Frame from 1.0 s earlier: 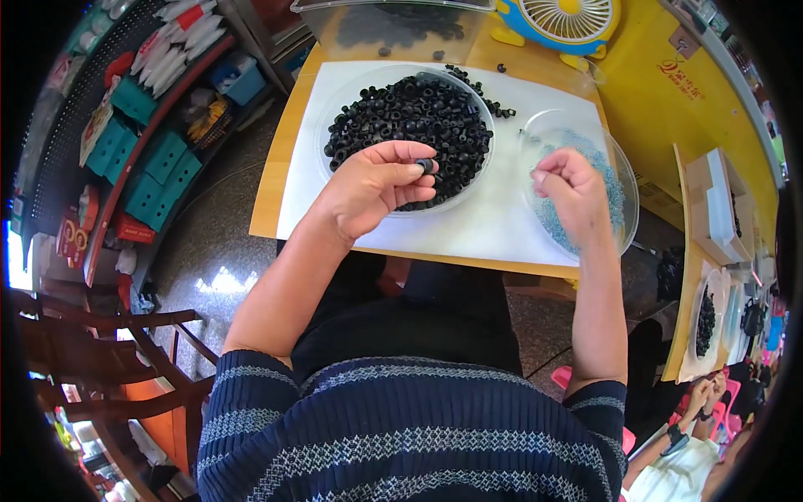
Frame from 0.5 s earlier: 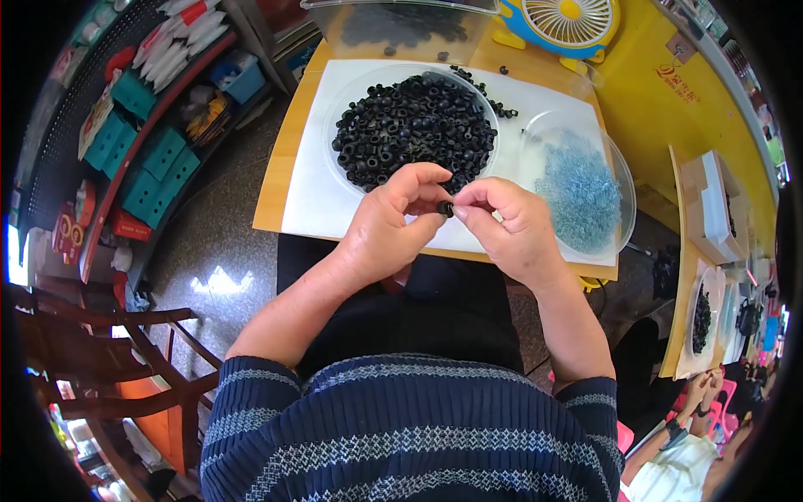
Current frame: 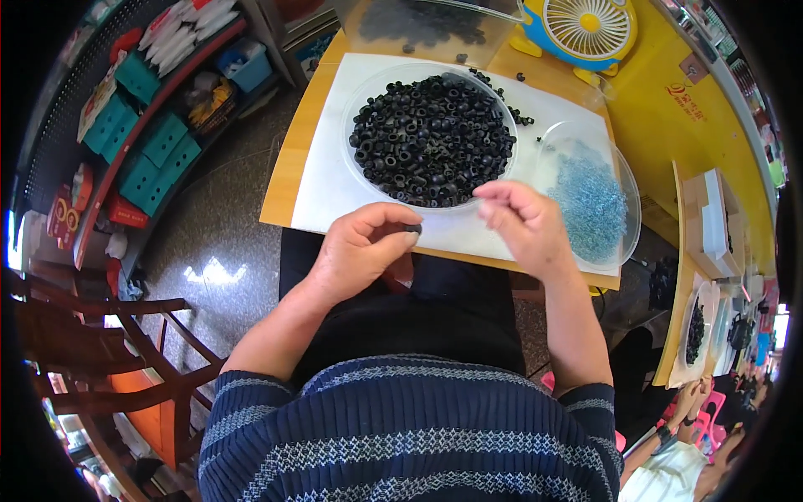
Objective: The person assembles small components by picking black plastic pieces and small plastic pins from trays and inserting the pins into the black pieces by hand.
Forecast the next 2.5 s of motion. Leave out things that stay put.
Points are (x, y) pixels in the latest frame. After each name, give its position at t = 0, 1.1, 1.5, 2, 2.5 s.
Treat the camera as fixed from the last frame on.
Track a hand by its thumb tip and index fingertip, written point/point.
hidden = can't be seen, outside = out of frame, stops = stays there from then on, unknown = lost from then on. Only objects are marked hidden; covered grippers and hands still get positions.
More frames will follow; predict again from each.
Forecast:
black plastic ring piece: (413, 228) (432, 244) (462, 264) (465, 266) (464, 271)
small black plastic cap piece: hidden (474, 213) (475, 245) (476, 265) (473, 269)
left hand: (415, 235)/(420, 214) (430, 247)/(435, 231) (461, 264)/(464, 251) (466, 269)/(468, 240) (469, 271)/(471, 240)
right hand: (486, 208)/(480, 193) (478, 220)/(472, 208) (484, 248)/(477, 236) (489, 257)/(481, 255) (481, 255)/(475, 257)

